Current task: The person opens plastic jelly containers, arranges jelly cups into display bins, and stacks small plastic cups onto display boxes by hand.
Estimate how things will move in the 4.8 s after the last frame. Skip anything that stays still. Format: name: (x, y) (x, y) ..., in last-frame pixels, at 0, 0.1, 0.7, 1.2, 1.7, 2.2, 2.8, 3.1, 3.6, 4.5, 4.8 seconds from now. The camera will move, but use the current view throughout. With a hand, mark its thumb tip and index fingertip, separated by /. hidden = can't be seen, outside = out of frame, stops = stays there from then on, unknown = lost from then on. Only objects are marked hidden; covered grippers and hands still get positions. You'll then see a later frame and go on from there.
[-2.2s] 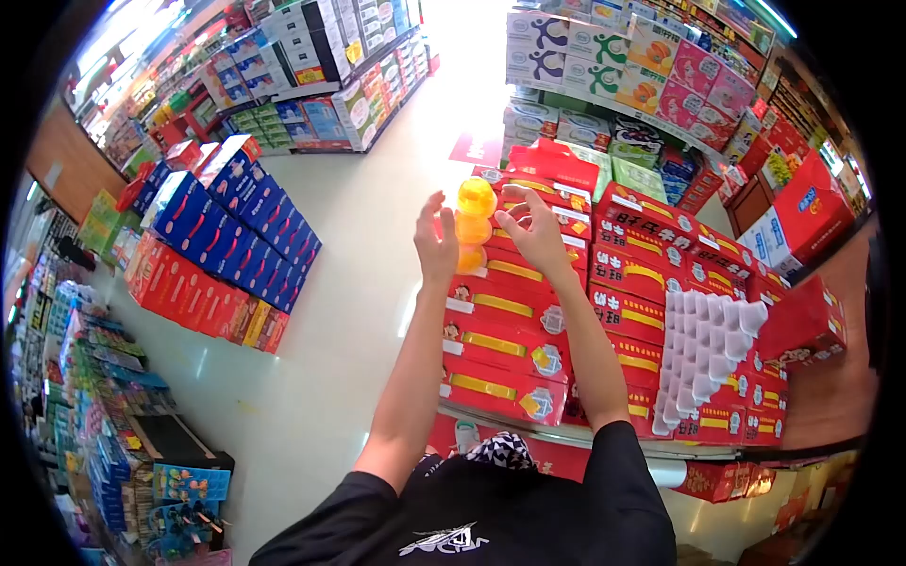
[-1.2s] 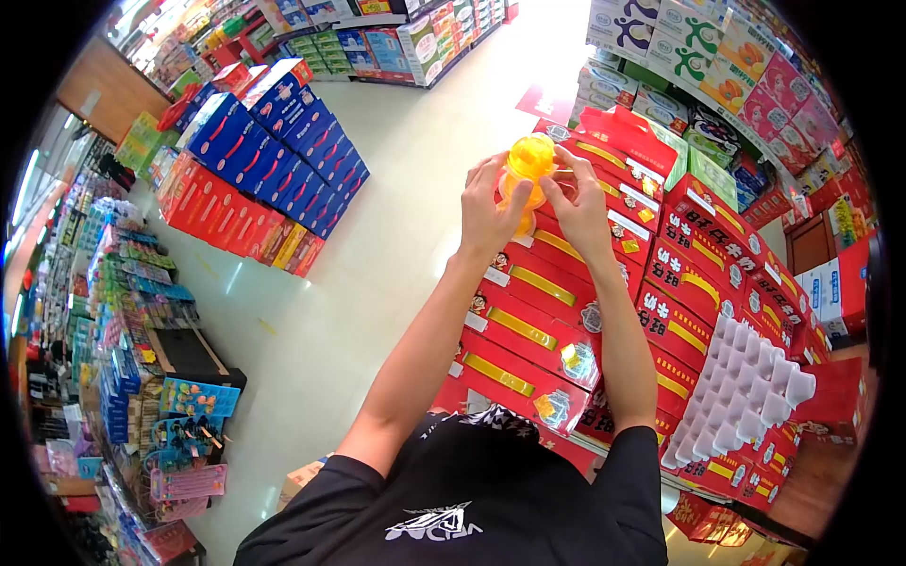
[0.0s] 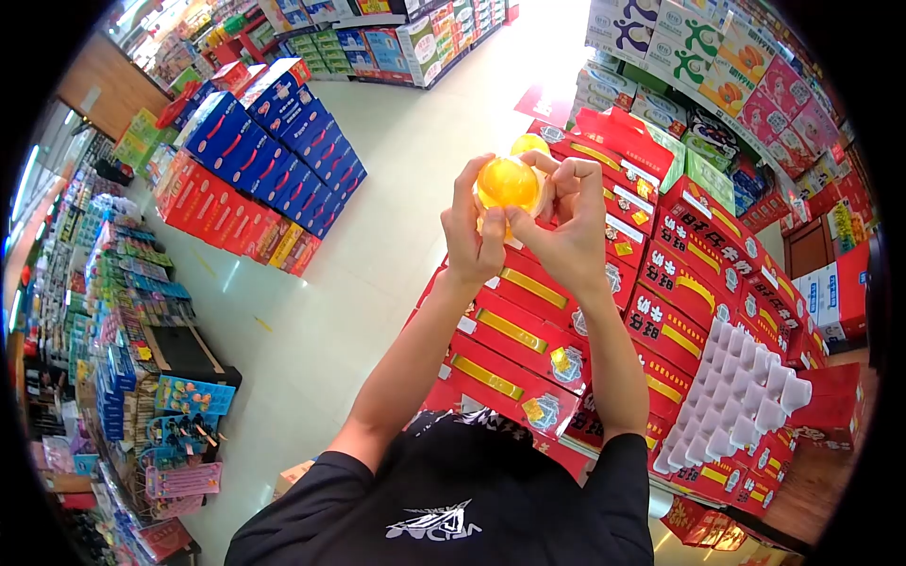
yellow-orange fruit jelly cup: (507, 187) (505, 189) (459, 252) (431, 327) (416, 356) (357, 461) outside outside outside outside outside
left hand: (498, 205)/(485, 153) (497, 207)/(483, 154) (430, 260)/(442, 201) (404, 348)/(406, 266) (388, 377)/(388, 296) (337, 478)/(329, 418) outside outside outside outside outside
right hand: (509, 208)/(554, 177) (507, 212)/(553, 181) (484, 280)/(514, 202) (453, 349)/(515, 302) (438, 369)/(498, 326) (384, 467)/(406, 426) outside outside outside outside outside

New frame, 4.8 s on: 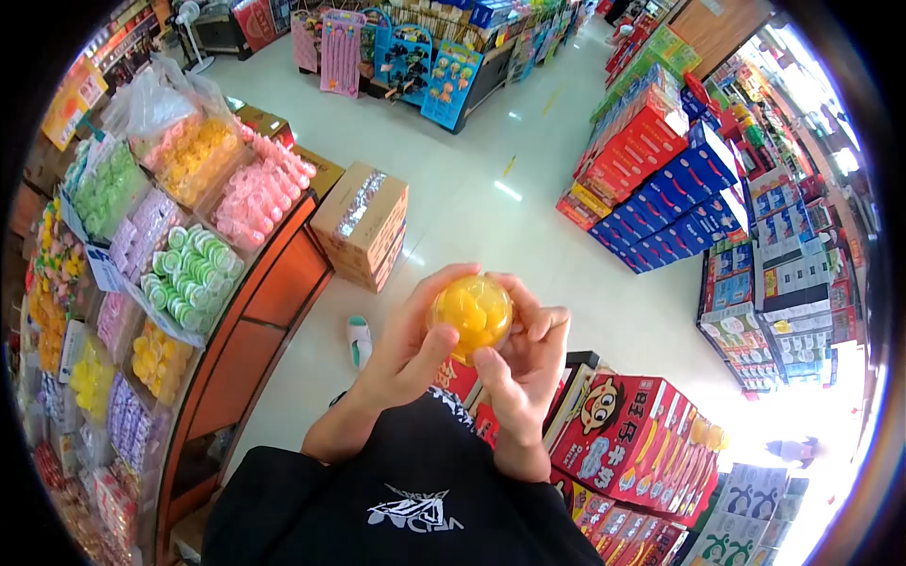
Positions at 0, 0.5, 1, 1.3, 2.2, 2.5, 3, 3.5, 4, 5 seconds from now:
yellow-orange fruit jelly cup: (471, 314) (377, 290) (306, 280) (264, 258) (187, 320) (163, 344) (153, 361) (158, 361) (159, 352) (158, 337)
left hand: (454, 328)/(469, 267) (344, 281)/(355, 247) (275, 275)/(274, 251) (237, 250)/(234, 235) (156, 324)/(159, 312) (133, 353)/(134, 338) (128, 371)/(130, 356) (134, 368)/(137, 355) (140, 358)/(136, 346) (146, 356)/(150, 346)
right hand: (478, 350)/(530, 331) (365, 295)/(402, 272) (293, 280)/(308, 256) (247, 251)/(259, 227) (164, 326)/(164, 304) (143, 353)/(142, 334) (133, 370)/(132, 352) (141, 370)/(139, 354) (146, 361)/(141, 339) (148, 343)/(140, 325)

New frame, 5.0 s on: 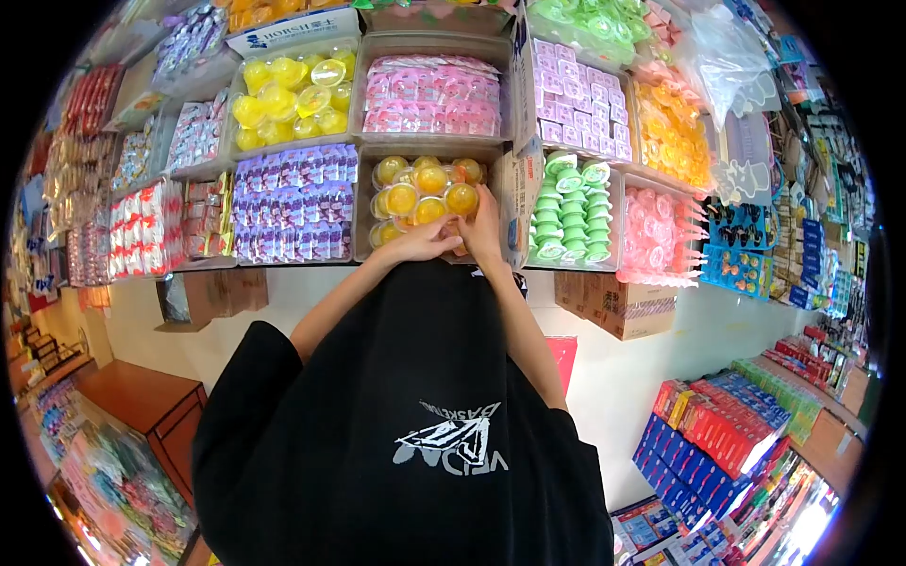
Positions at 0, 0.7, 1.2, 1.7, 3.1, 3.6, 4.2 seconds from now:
yellow-orange fruit jelly cup: (462, 200) (473, 241) (473, 241) hidden hidden hidden hidden
left hand: (461, 242)/(462, 219) (516, 317)/(528, 302) (557, 386)/(562, 375) (594, 445)/(594, 438) (620, 530)/(621, 529) outside outside
right hand: (463, 213)/(478, 186) (528, 315)/(531, 302) (570, 396)/(579, 387) (595, 458)/(603, 454) outside outside outside

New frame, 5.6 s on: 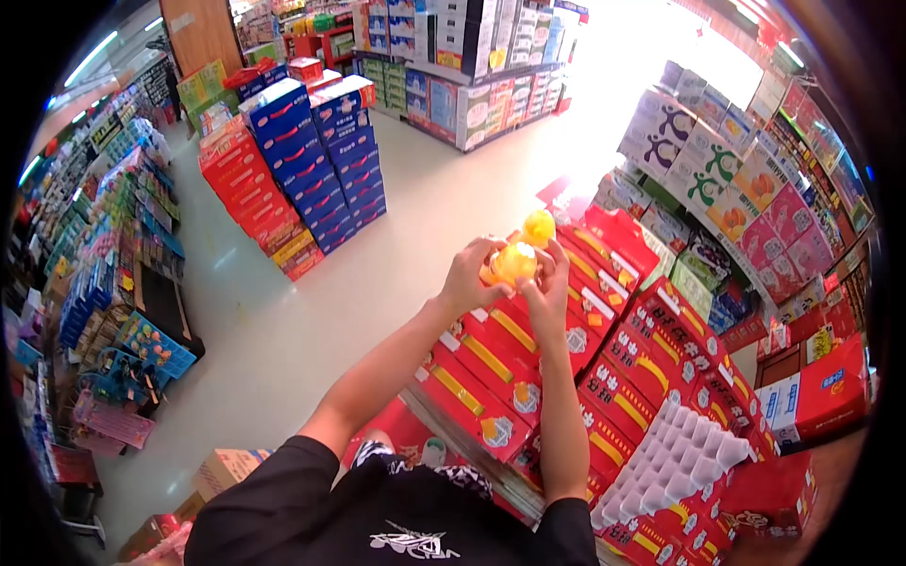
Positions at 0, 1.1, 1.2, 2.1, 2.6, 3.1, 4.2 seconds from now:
right hand: (519, 278)/(550, 241) (517, 276)/(547, 239) (517, 277)/(546, 240) (522, 274)/(548, 248) (525, 273)/(551, 255) stops

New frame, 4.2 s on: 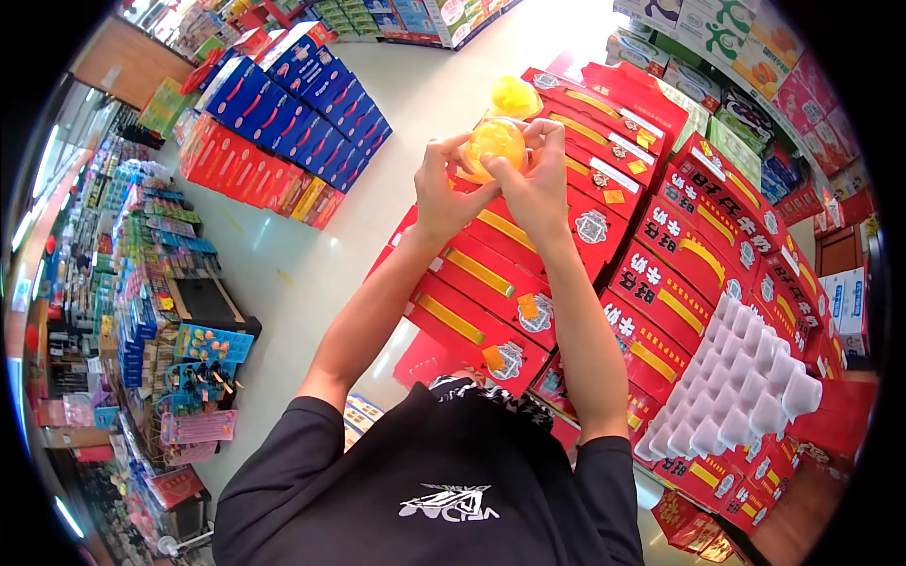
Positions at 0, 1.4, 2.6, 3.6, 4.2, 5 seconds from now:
yellow-orange fruit jelly cup: (495, 147) (335, 324) outside outside outside outside
left hand: (505, 178)/(467, 137) (338, 356)/(315, 304) outside outside outside outside
right hand: (487, 154)/(524, 132) (333, 348)/(322, 272) outside/(309, 563) outside outside outside

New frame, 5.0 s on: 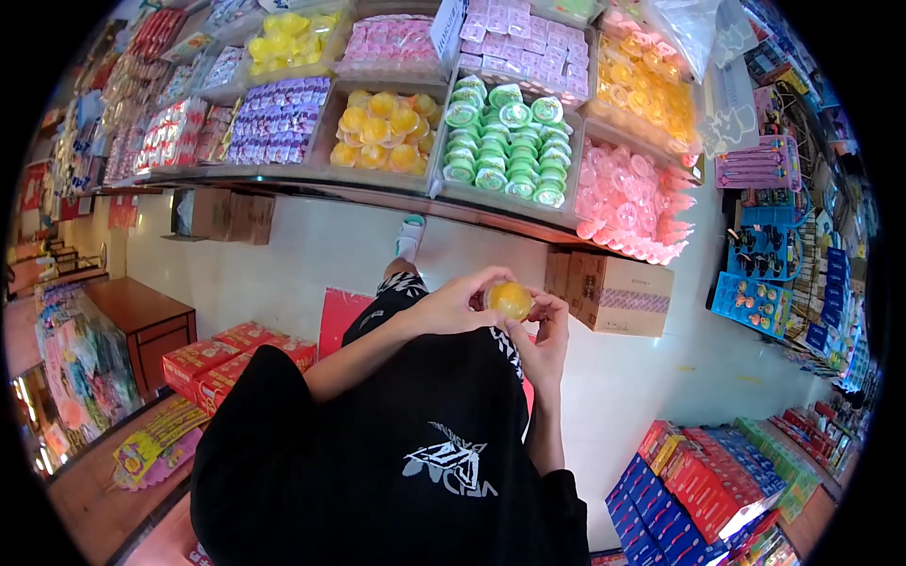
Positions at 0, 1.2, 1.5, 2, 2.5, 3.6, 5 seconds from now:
yellow-orange fruit jelly cup: (510, 301) (361, 175) (366, 167) (374, 141) (371, 115) (377, 108) (379, 109)
left hand: (501, 320)/(515, 281) (348, 170)/(364, 155) (351, 159)/(369, 146) (359, 136)/(369, 136) (357, 115)/(367, 111) (362, 111)/(369, 106) (379, 98)/(385, 80)
right hand: (507, 322)/(533, 298) (366, 177)/(376, 175) (374, 169)/(378, 170) (376, 144)/(382, 146) (381, 121)/(388, 118) (382, 115)/(394, 111) (376, 127)/(393, 119)

